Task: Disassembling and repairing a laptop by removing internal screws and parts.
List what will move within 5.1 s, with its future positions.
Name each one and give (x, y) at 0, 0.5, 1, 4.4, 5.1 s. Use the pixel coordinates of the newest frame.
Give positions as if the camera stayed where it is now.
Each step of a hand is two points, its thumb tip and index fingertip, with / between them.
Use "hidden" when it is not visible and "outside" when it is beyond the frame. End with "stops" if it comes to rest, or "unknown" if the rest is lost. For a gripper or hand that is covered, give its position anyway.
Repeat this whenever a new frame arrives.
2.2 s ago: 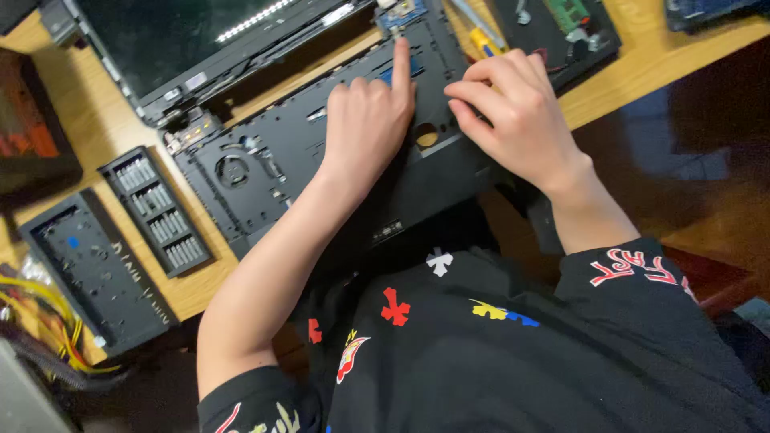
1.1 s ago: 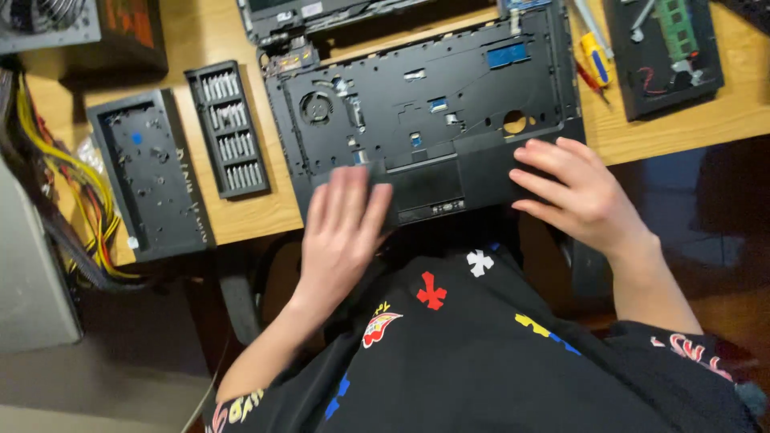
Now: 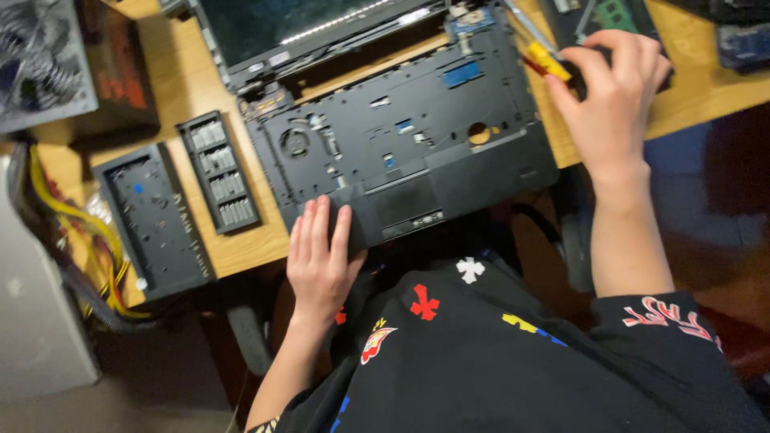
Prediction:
silver precision screwdriver: (527, 24) (515, 12) hidden (344, 242) (339, 244)
left hand: (359, 245)/(345, 207) (354, 240)/(342, 217) (343, 237)/(324, 214) (96, 214)/(97, 212) unknown
right hand: (565, 91)/(572, 71) (553, 40)/(556, 34) unknown

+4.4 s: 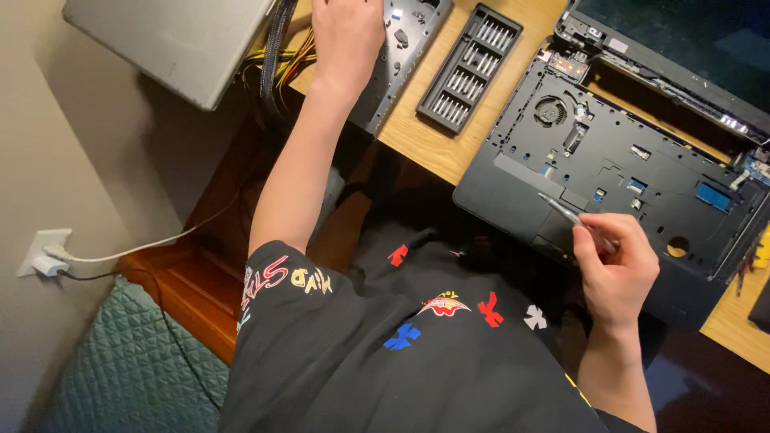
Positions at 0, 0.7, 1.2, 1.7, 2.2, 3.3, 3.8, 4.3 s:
silver precision screwdriver: (584, 227) (585, 225) (585, 228) (596, 241) (628, 261) (628, 268) (635, 264) (630, 272)
right hand: (580, 227)/(586, 222) (580, 226)/(587, 222) (585, 236)/(592, 225) (598, 251)/(599, 240) (618, 269)/(621, 257) (620, 282)/(633, 269) (629, 280)/(638, 272) (626, 285)/(638, 277)

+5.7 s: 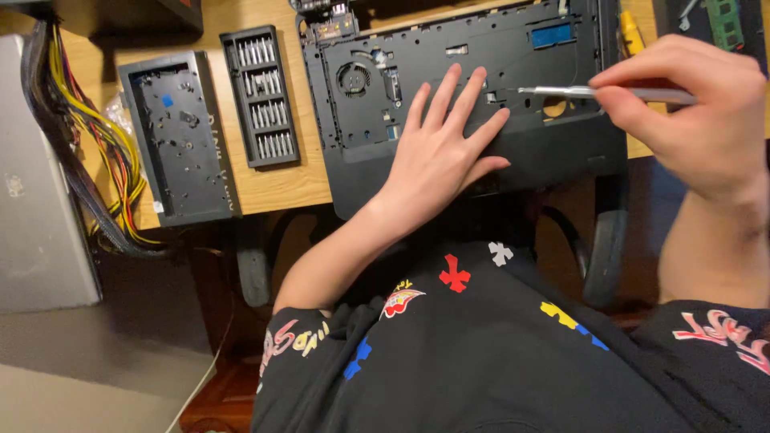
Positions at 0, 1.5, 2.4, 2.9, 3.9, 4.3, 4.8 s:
silver precision screwdriver: (608, 93) (549, 44) (520, 58) (521, 59) (517, 58) (531, 48) (518, 64)
left hand: (503, 162)/(502, 108) (512, 129)/(509, 82) stops
right hand: (611, 85)/(614, 81) (549, 58)/(558, 31) (526, 55)/(554, 29) (523, 56)/(555, 29) (522, 56)/(553, 30) (525, 64)/(545, 29) (523, 61)/(561, 40)

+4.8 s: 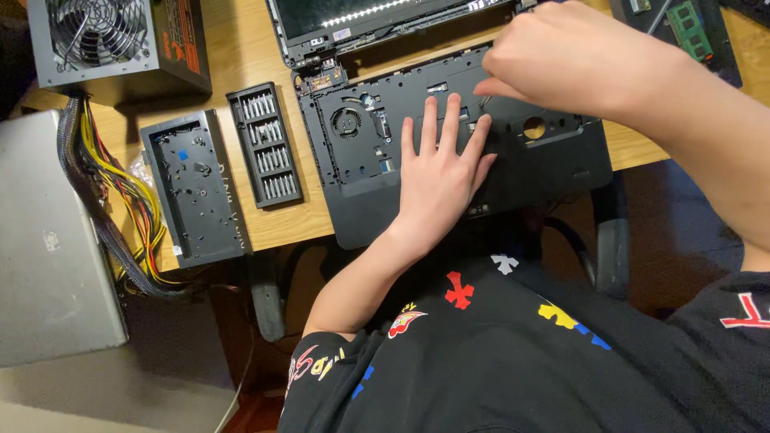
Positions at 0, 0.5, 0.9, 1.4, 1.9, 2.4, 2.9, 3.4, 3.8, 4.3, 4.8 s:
silver precision screwdriver: (487, 99) (486, 99) (483, 94) (509, 67) (532, 47) (544, 28) (588, 85) (529, 89) (507, 92) (519, 82) (529, 73)
black rectangular screw tray: (195, 188) (195, 188) (195, 188) (195, 188) (195, 188) (195, 188) (195, 188) (183, 167) (178, 177) (167, 172) (170, 167)
left hand: (489, 157)/(484, 118) (490, 157)/(485, 118) (487, 154)/(476, 115) (486, 147)/(471, 108) (482, 143)/(464, 104) (483, 136)/(463, 97) (226, 159)/(227, 154) (142, 164)/(142, 150) (139, 166)/(134, 163) (176, 154)/(104, 149) (179, 153)/(112, 150)
right hand: (490, 96)/(523, 75) (495, 97)/(512, 80) (492, 94)/(511, 73) (497, 84)/(510, 59) (525, 65)/(525, 50) (551, 51)/(532, 40) (592, 93)/(591, 86) (526, 92)/(524, 77) (509, 96)/(506, 85) (528, 91)/(528, 86) (539, 84)/(536, 80)

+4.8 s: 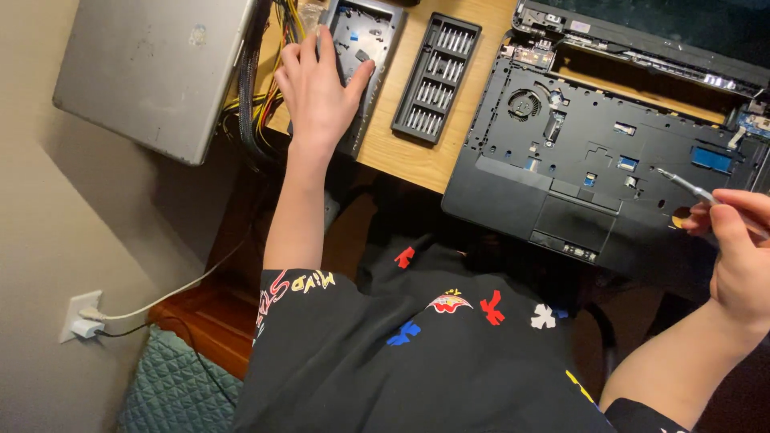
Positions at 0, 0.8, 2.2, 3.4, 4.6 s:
silver precision screwdriver: (715, 200) (701, 205) outside outside outside
black rectangular screw tray: (351, 75) (496, 78) (681, 220) (665, 225) (638, 204)
left hand: (372, 68)/(323, 30) (508, 109)/outside (619, 209)/(635, 190) (629, 199)/(634, 196) (617, 182)/(625, 156)
right hand: (718, 214)/(717, 209) (712, 208)/(710, 199) outside outside/(769, 204) outside

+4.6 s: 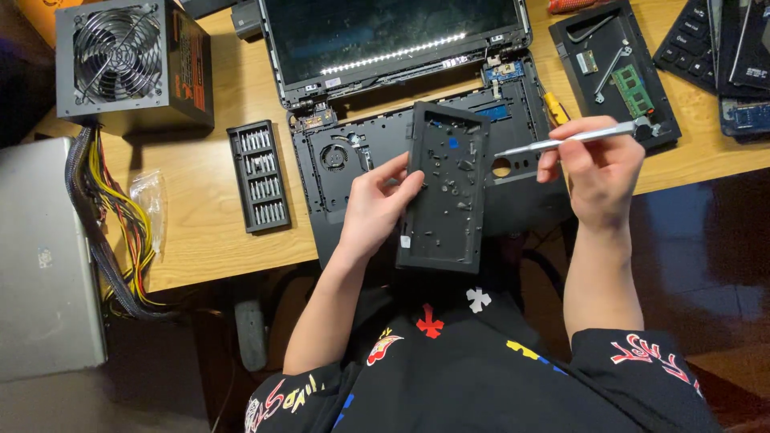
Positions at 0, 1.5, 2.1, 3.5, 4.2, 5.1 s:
silver precision screwdriver: (568, 140) (516, 226) (513, 222) (514, 214) (514, 198) (506, 207)
black rectangular screw tray: (444, 188) (458, 230) (455, 225) (457, 225) (446, 197) (425, 193)
left hand: (421, 179)/(420, 153) (409, 232)/(411, 196) (405, 232)/(406, 195) (412, 225)/(410, 192) (420, 201)/(406, 169) (438, 213)/(430, 185)
right hand: (562, 140)/(555, 140) (513, 229)/(517, 212) (507, 216)/(509, 211) (509, 210)/(505, 202) (510, 196)/(507, 186) (502, 207)/(501, 194)

